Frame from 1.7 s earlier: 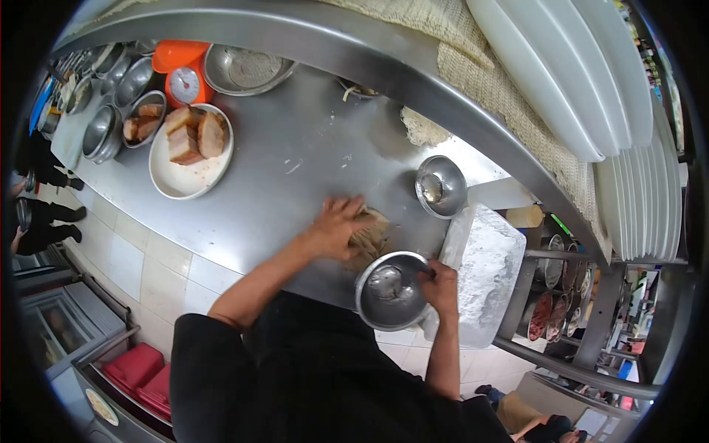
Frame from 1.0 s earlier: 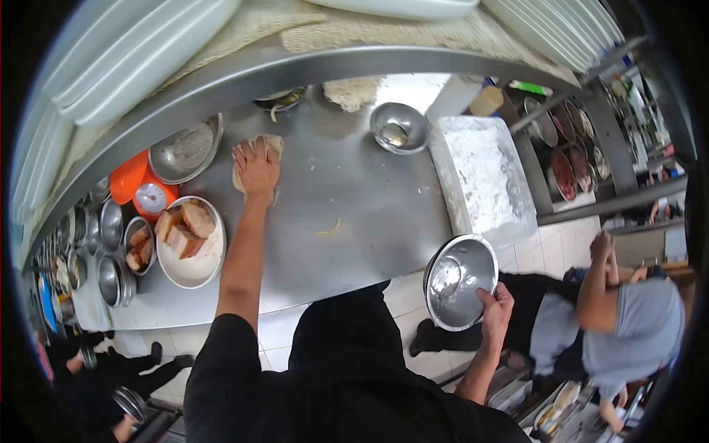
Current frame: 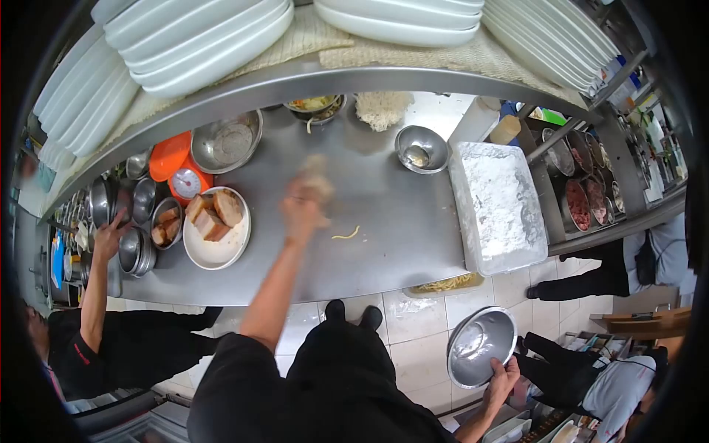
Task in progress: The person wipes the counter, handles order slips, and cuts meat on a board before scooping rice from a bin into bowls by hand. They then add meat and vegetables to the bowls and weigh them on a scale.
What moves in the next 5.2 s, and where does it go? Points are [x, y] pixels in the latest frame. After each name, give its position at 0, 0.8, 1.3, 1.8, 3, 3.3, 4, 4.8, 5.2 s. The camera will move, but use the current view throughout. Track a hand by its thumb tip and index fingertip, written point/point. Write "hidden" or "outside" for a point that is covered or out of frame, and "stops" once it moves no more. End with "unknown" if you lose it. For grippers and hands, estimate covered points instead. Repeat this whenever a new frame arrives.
beige wiping cloth: [312, 188] [435, 203] [439, 230] [442, 257] stops
steel mixing bowl: [482, 347] [488, 347] [424, 239] [406, 210] [433, 202] stops
left hand: [313, 187]/[316, 174] [443, 201]/[450, 190] [373, 228]/[379, 228] [314, 286]/[316, 288] [366, 307]/[359, 308] [356, 313]/[351, 314] outside unknown
right hand: [494, 358]/[497, 352] [496, 359]/[501, 354] [447, 257]/[450, 252] [431, 227]/[436, 220] unknown

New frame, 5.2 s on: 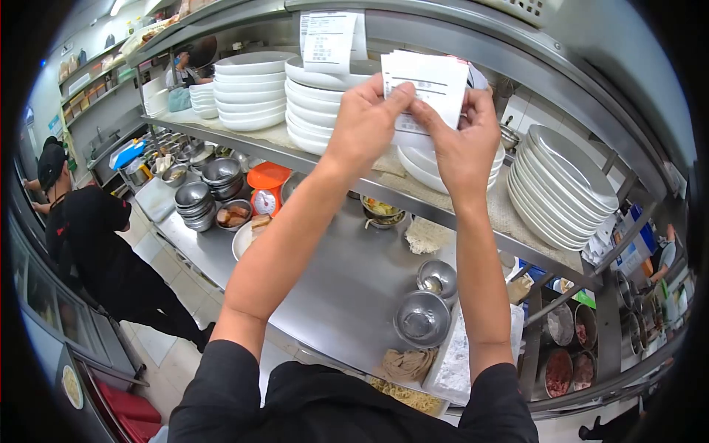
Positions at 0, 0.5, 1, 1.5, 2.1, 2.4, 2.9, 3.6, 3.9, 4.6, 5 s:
white paper order slips: [424, 93] [354, 31] hidden hidden hidden hidden hidden hidden hidden hidden hidden
chunk of pork belly: [262, 238] [262, 238] [262, 238] [261, 234] [240, 216] [184, 182] [155, 190] [159, 197] stops
long yellow-handled knife: hidden hidden hidden [146, 172] [146, 172] [146, 172] [146, 172] [120, 158] [112, 176] [129, 209] [136, 200]
left hand: [412, 84]/[419, 80] [329, 5]/[339, 13] [121, 96]/[132, 90] [91, 161]/[94, 166] [134, 156]/[138, 162] [118, 190]/[121, 195] [129, 174]/[128, 176] [113, 152]/[114, 152] [95, 165]/[95, 166] [113, 215]/[112, 219] [115, 197]/[110, 207]
right hand: [418, 98]/[450, 94] [359, 68]/[381, 68] [220, 132]/[226, 129] [255, 241]/[267, 224] [239, 211]/[249, 205] [180, 176]/[194, 174] [152, 190]/[159, 187] [154, 200]/[164, 193] stops

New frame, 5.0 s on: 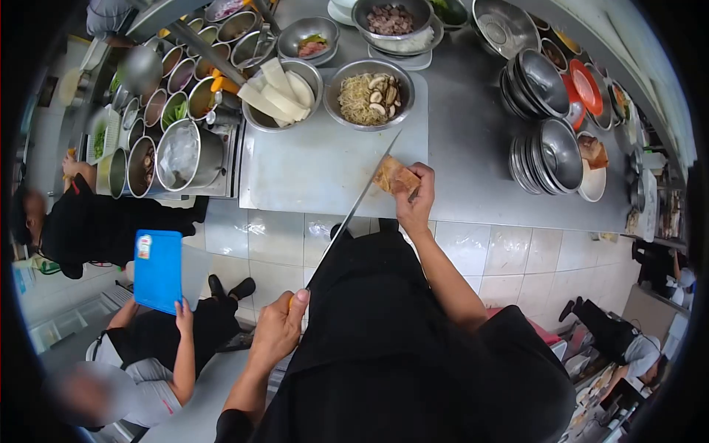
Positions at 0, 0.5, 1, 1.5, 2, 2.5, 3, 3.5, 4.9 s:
long yellow-handled knife: [343, 226] [362, 225] [368, 222] [380, 202] [389, 186] [398, 171] [396, 174] [404, 157] [383, 227]
left hand: [303, 289]/[297, 312] [321, 288]/[309, 308] [330, 280]/[316, 308] [370, 211]/[362, 224] [374, 207]/[364, 224] [376, 208]/[359, 230] [373, 214]/[360, 235] [383, 198]/[368, 218] [365, 291]/[342, 325]
right hand: [399, 179]/[411, 168] [399, 183]/[410, 167] [399, 183]/[409, 164] [400, 178]/[407, 164] [398, 179]/[406, 164] [400, 179]/[410, 166] [400, 180]/[411, 167] [399, 177]/[413, 163] [411, 187]/[421, 169]

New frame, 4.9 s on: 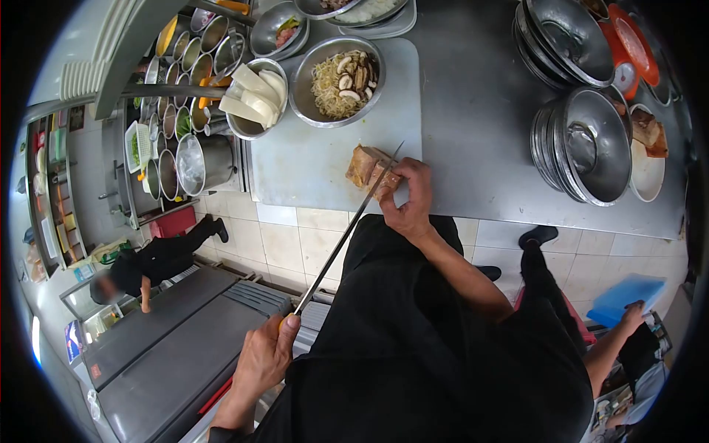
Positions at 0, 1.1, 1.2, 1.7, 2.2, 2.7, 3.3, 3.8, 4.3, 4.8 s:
long yellow-handled knife: [342, 240] [399, 160] [394, 169] [395, 159] [338, 210] [320, 226] [371, 161] [379, 163] [391, 147] [235, 231]
left hand: [295, 312]/[287, 332] [361, 208]/[357, 231] [357, 218]/[353, 240] [334, 229]/[335, 249] [278, 271]/[274, 295] [260, 289]/[255, 315] [317, 214]/[311, 243] [330, 209]/[325, 235] [340, 195]/[337, 216] [212, 280]/[227, 297]
right hand: [391, 186]/[399, 166] [387, 183]/[396, 166] [389, 182]/[397, 166] [387, 181]/[399, 165] [367, 169]/[375, 151] [371, 168]/[378, 151] [369, 169]/[378, 152] [372, 166]/[380, 150] [370, 163]/[375, 150] [396, 187]/[334, 162]

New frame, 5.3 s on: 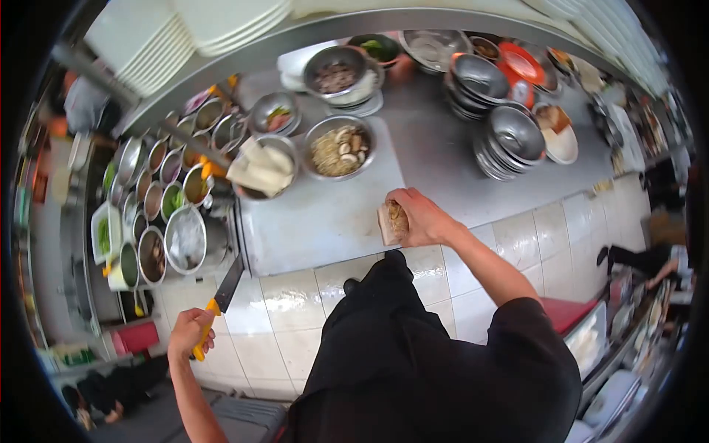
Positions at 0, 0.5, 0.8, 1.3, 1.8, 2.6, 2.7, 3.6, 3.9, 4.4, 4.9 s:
chunk of pork belly: [393, 221] [481, 245] [512, 243] [458, 175] [195, 237] [80, 212] [85, 207] [116, 200] [103, 199] hidden hidden
long yellow-handled knife: [224, 293] [223, 224] stops
small steel bowl: [515, 134] [515, 134] [519, 133] [439, 166] [173, 243] [79, 212] [84, 208] [117, 199] [103, 199] hidden hidden
left hand: [210, 307]/[213, 318] [475, 116]/[449, 134] [496, 129]/[490, 126] [400, 159]/[395, 161] [156, 256]/[156, 251] [77, 222]/[75, 222] [82, 217]/[80, 217] [110, 209]/[109, 211] [88, 192]/[87, 189] [136, 263]/[143, 252] [298, 300]/[294, 297]
right hand: [405, 234]/[393, 202] [487, 251]/[511, 217] [511, 242]/[532, 213] [447, 196]/[443, 131] [216, 192]/[218, 175] [213, 115]/[227, 116] [243, 106]/[254, 110] [265, 122]/[280, 115] [184, 123]/[202, 131] [188, 153]/[197, 142] [449, 87]/[461, 78]

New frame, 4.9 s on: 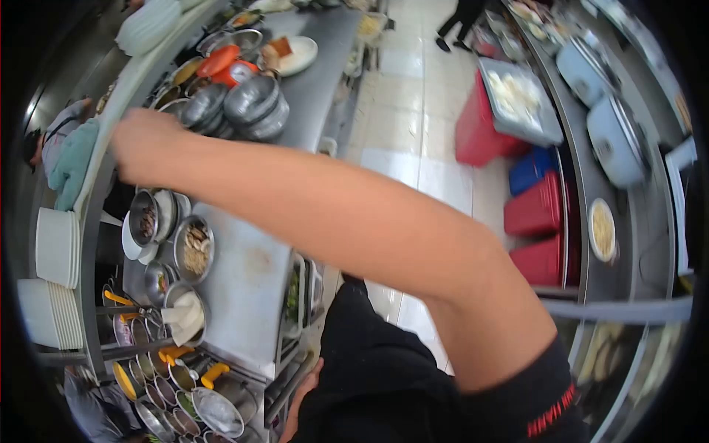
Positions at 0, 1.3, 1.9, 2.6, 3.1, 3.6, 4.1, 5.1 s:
beige wiping cloth: hidden outside [348, 3] [312, 11] [273, 21] [310, 74] [243, 174] [263, 272]
left hand: [319, 357]/[321, 359] [356, 85]/[352, 97] [370, 68]/[372, 79] [423, 88]/[431, 96] [453, 118]/[451, 126] [442, 162]/[441, 162] [473, 180]/[468, 182] [471, 218]/[464, 224]
right hand: [129, 167]/[132, 153] [348, 20]/[354, 15] [347, 6]/[344, 2] [318, 21]/[310, 18] [278, 32]/[269, 30] [330, 84]/[315, 87] [233, 187]/[220, 174] [289, 281]/[283, 286]

